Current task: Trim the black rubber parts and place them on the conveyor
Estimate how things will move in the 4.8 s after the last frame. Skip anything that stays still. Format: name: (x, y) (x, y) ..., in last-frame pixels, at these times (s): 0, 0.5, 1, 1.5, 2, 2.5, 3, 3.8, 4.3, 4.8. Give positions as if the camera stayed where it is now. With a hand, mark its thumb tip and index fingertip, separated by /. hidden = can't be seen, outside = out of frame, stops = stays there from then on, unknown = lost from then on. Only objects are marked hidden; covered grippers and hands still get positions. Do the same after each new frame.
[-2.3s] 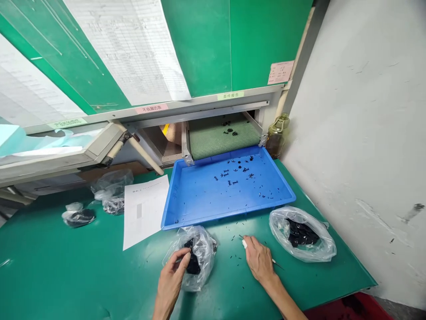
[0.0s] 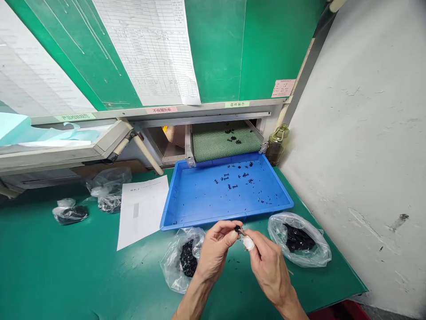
thin trimming knife: (256, 244) (264, 251) (267, 254) (255, 245) (251, 237) (250, 240) (272, 266) (271, 267) (266, 256) (261, 245)
small black rubber part: (238, 229) (237, 226) (239, 229) (238, 233) (234, 225) (227, 231) hidden hidden hidden hidden
left hand: (238, 233)/(234, 226) (236, 229)/(234, 221) (241, 234)/(236, 230) (241, 235)/(233, 232) (236, 226)/(231, 225) (230, 232)/(226, 230) (205, 249)/(204, 244) (221, 201)/(223, 199) (243, 162)/(242, 160) (245, 183)/(244, 183)
right hand: (253, 241)/(240, 233) (251, 242)/(240, 237) (253, 242)/(241, 237) (245, 237)/(246, 253) (247, 231)/(244, 241) (246, 234)/(241, 241) (256, 255)/(251, 257) (259, 256)/(252, 250) unknown

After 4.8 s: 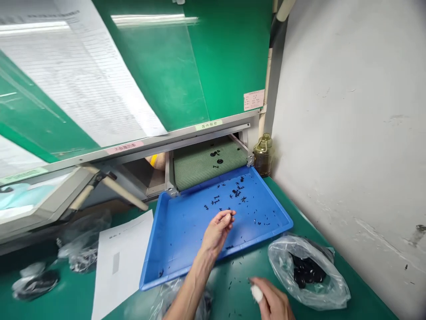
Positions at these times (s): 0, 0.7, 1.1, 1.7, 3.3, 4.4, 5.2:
thin trimming knife: (263, 294) (250, 315) (247, 315) (239, 292) hidden (255, 317) (247, 313)
small black rubber part: (231, 215) (228, 295) (226, 299) (222, 280) hidden hidden hidden
small black rubber part: hidden hidden hidden hidden (233, 205) (234, 303) (229, 301)
left hand: (231, 214)/(231, 213) (229, 298)/(226, 290) (224, 304)/(223, 302) (219, 283)/(219, 276) (234, 205)/(234, 205) (234, 303)/(243, 306) (228, 303)/(236, 307)
right hand: (261, 289)/(248, 280) (245, 306)/(233, 300) (246, 311)/(228, 305) (228, 284)/(229, 303) unknown

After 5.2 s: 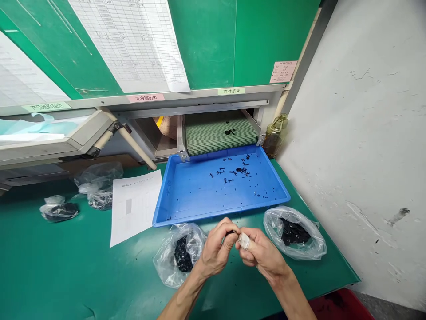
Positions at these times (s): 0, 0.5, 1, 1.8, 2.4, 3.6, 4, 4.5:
thin trimming knife: (249, 242) (254, 238) (252, 240) (254, 239) (259, 249) (257, 234) (264, 236) (259, 253)
small black rubber part: (235, 233) (236, 228) (233, 224) (231, 222) hidden hidden hidden hidden
small black rubber part: hidden hidden hidden hidden hidden (235, 163) (247, 223) (242, 238)
left hand: (234, 234)/(240, 238) (237, 229)/(239, 231) (231, 223)/(236, 225) (231, 225)/(237, 221) (234, 198)/(229, 201) (244, 160)/(242, 163) (251, 226)/(249, 225) (241, 239)/(245, 240)
right hand: (238, 233)/(238, 248) (246, 231)/(243, 241) (243, 233)/(240, 244) (251, 233)/(241, 234) (251, 245)/(242, 244) (254, 227)/(247, 230) (251, 222)/(247, 222) (247, 236)/(244, 239)

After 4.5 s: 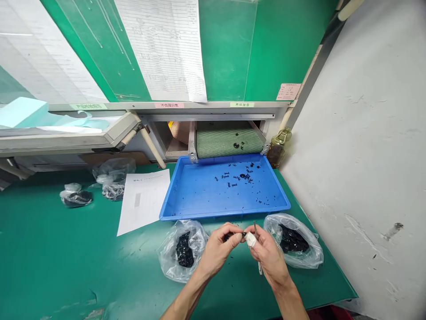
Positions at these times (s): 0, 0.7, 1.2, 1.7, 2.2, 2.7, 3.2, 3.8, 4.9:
thin trimming knife: (258, 249) (251, 244) (252, 247) (252, 246) (257, 244) (256, 244) (255, 244) (242, 244) hidden
small black rubber part: (243, 234) (236, 239) (236, 242) (238, 241) (241, 239) (241, 237) (241, 234) (227, 245) hidden
left hand: (242, 234)/(246, 236) (234, 240)/(237, 245) (238, 244)/(238, 249) (237, 240)/(239, 246) (238, 240)/(242, 248) (240, 237)/(244, 243) (236, 233)/(242, 240) (223, 233)/(232, 243) (204, 218)/(206, 214)
right hand: (248, 232)/(245, 236) (239, 237)/(233, 235) (240, 240)/(234, 241) (242, 240)/(235, 237) (246, 239)/(239, 236) (246, 238)/(240, 235) (243, 234)/(241, 231) (231, 241)/(229, 245) (243, 251)/(233, 237)

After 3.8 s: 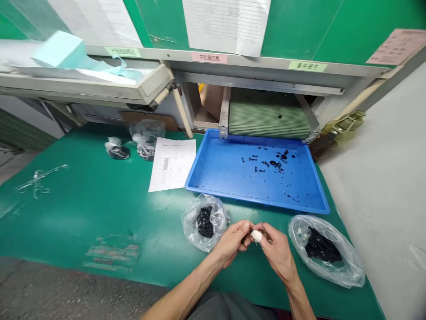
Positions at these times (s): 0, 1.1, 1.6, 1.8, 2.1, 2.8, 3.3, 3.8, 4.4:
thin trimming knife: (268, 237) hidden hidden hidden (266, 230) (301, 248) (294, 244) (294, 249) (378, 294)
small black rubber part: hidden hidden hidden hidden (281, 161) (278, 235) (273, 235) (263, 226) (268, 233)
left hand: (250, 221)/(255, 231) (229, 199)/(230, 195) (283, 151)/(282, 149) (285, 152)/(283, 149) (285, 163)/(282, 160) (279, 240)/(280, 233) (274, 239)/(278, 238) (264, 231)/(258, 225) (270, 238)/(263, 231)
right hand: (256, 230)/(252, 233) (262, 239)/(253, 223) unknown

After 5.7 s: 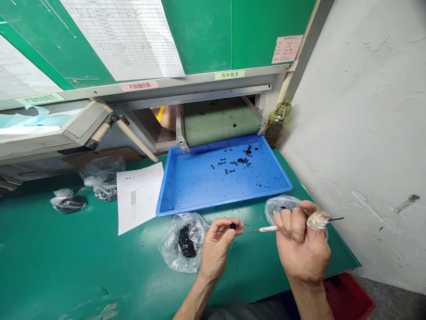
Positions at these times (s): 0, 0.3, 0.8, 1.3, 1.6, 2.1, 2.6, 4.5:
thin trimming knife: (293, 225) (271, 227) (248, 255) (253, 253) (250, 247) (247, 235) (242, 231) hidden
small black rubber part: (232, 227) (229, 221) (215, 222) (229, 234) (227, 231) (223, 221) (220, 218) hidden
left hand: (233, 229)/(232, 224) (229, 221)/(227, 217) (217, 222)/(215, 220) (230, 238)/(227, 231) (229, 236)/(225, 229) (225, 223)/(220, 217) (223, 219)/(217, 215) (166, 240)/(172, 237)
right hand: (318, 210)/(301, 207) (283, 225)/(263, 223) (255, 264)/(236, 262) (243, 247)/(231, 240) (247, 248)/(227, 231) (245, 233)/(229, 220) (240, 233)/(224, 222) unknown

